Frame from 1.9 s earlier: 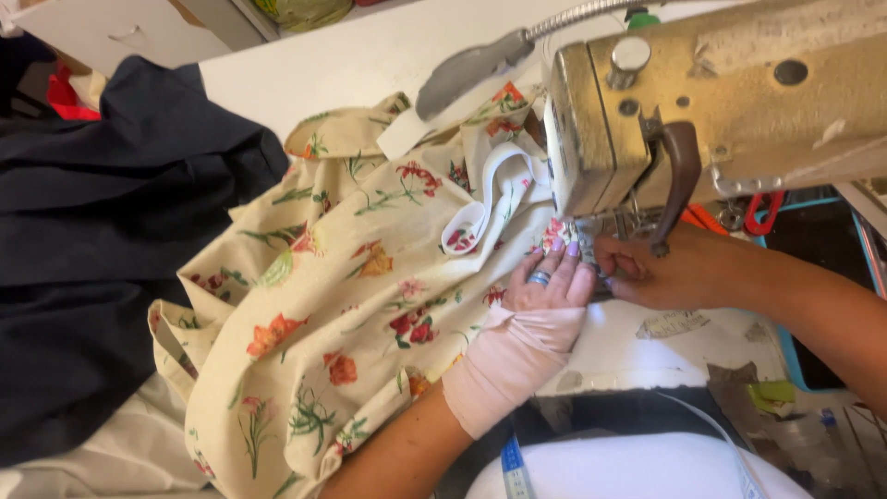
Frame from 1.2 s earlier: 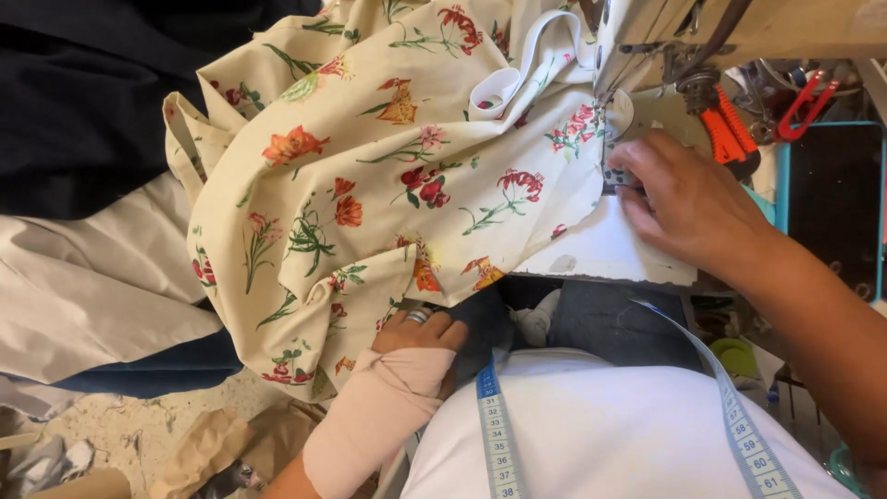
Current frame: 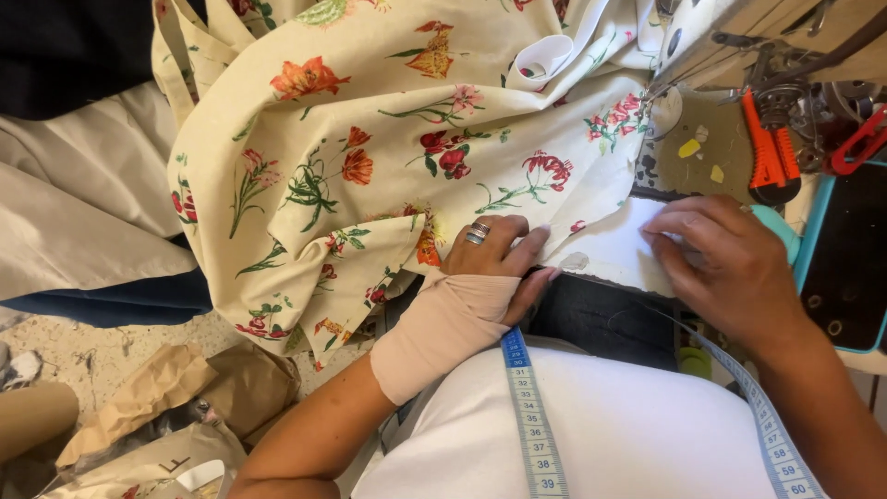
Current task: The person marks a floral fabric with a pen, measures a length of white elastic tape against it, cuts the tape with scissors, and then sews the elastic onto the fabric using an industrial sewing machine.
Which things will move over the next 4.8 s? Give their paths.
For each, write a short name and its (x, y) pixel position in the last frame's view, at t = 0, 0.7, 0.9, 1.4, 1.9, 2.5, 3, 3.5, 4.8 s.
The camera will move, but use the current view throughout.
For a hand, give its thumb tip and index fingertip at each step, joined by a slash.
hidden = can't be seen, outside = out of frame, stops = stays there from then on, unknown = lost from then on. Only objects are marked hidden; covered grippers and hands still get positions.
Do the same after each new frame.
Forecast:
left hand: (547, 275)/(540, 244) (594, 242)/(591, 220) (615, 223)/(628, 176) (587, 233)/(588, 202) (569, 241)/(593, 191) (573, 244)/(582, 220) (587, 231)/(577, 220) (573, 251)/(585, 216) (566, 242)/(585, 210)
right hand: (650, 236)/(647, 230) (678, 192)/(669, 159) (655, 172)/(627, 147) (635, 156)/(624, 155) (627, 177)/(618, 171) (622, 191)/(605, 181) (613, 193)/(618, 187) (614, 190)/(621, 182) (604, 190)/(605, 166)

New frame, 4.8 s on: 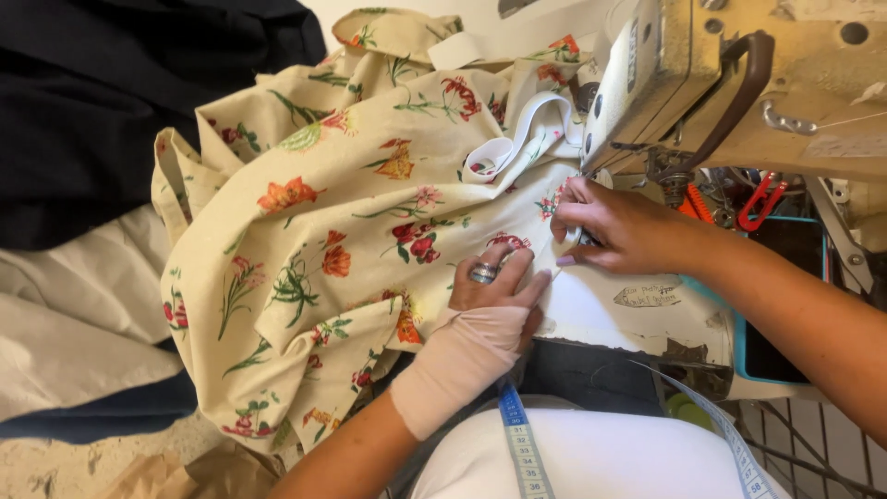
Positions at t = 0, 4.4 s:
cream floral fabric: (370, 233) (375, 316)
right hand: (562, 260)/(560, 238) outside

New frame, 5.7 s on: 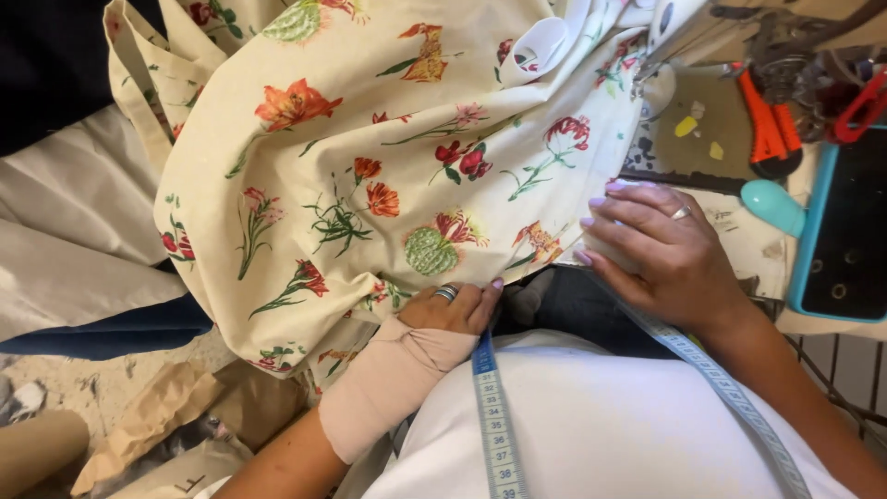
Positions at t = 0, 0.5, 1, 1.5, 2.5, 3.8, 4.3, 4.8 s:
cream floral fabric: (395, 159) (408, 142) (395, 159) (390, 162) (389, 161) (387, 160) (388, 155) (386, 131)
left hand: (482, 299)/(493, 284) (551, 230)/(553, 161) (631, 191)/(607, 151) (579, 210)/(564, 213) (570, 229)/(582, 190) (568, 222)/(562, 214) (556, 209)/(555, 220) (566, 225)/(585, 193)
right hand: (583, 251)/(588, 227) (602, 266)/(600, 242) (673, 144)/(640, 125) (636, 156)/(614, 143) (631, 154)/(609, 156) (623, 161)/(608, 165) (612, 159)/(612, 159) (607, 159)/(615, 129)

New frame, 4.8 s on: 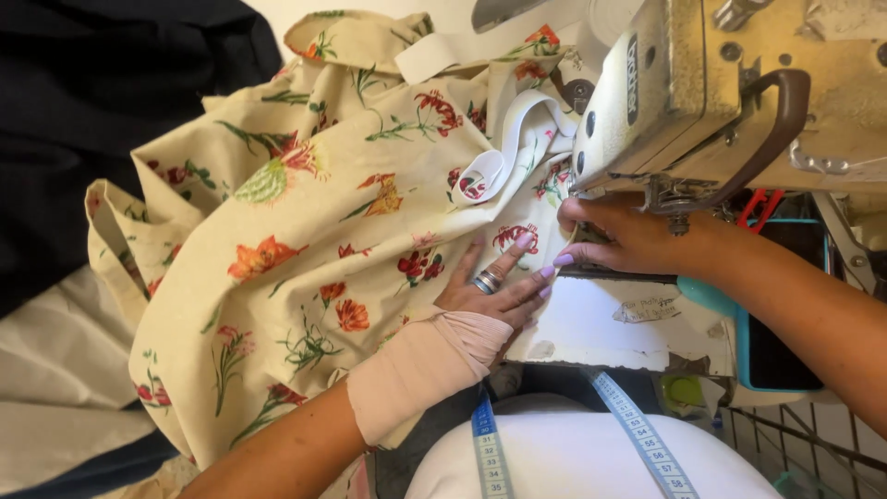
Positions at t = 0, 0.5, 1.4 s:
cream floral fabric: (360, 256) (357, 246) (373, 227)
left hand: (535, 322)/(548, 291) (559, 311)/(558, 306) (581, 271)/(577, 273)
right hand: (564, 254)/(566, 229) (578, 233)/(560, 212) (575, 219)/(625, 227)

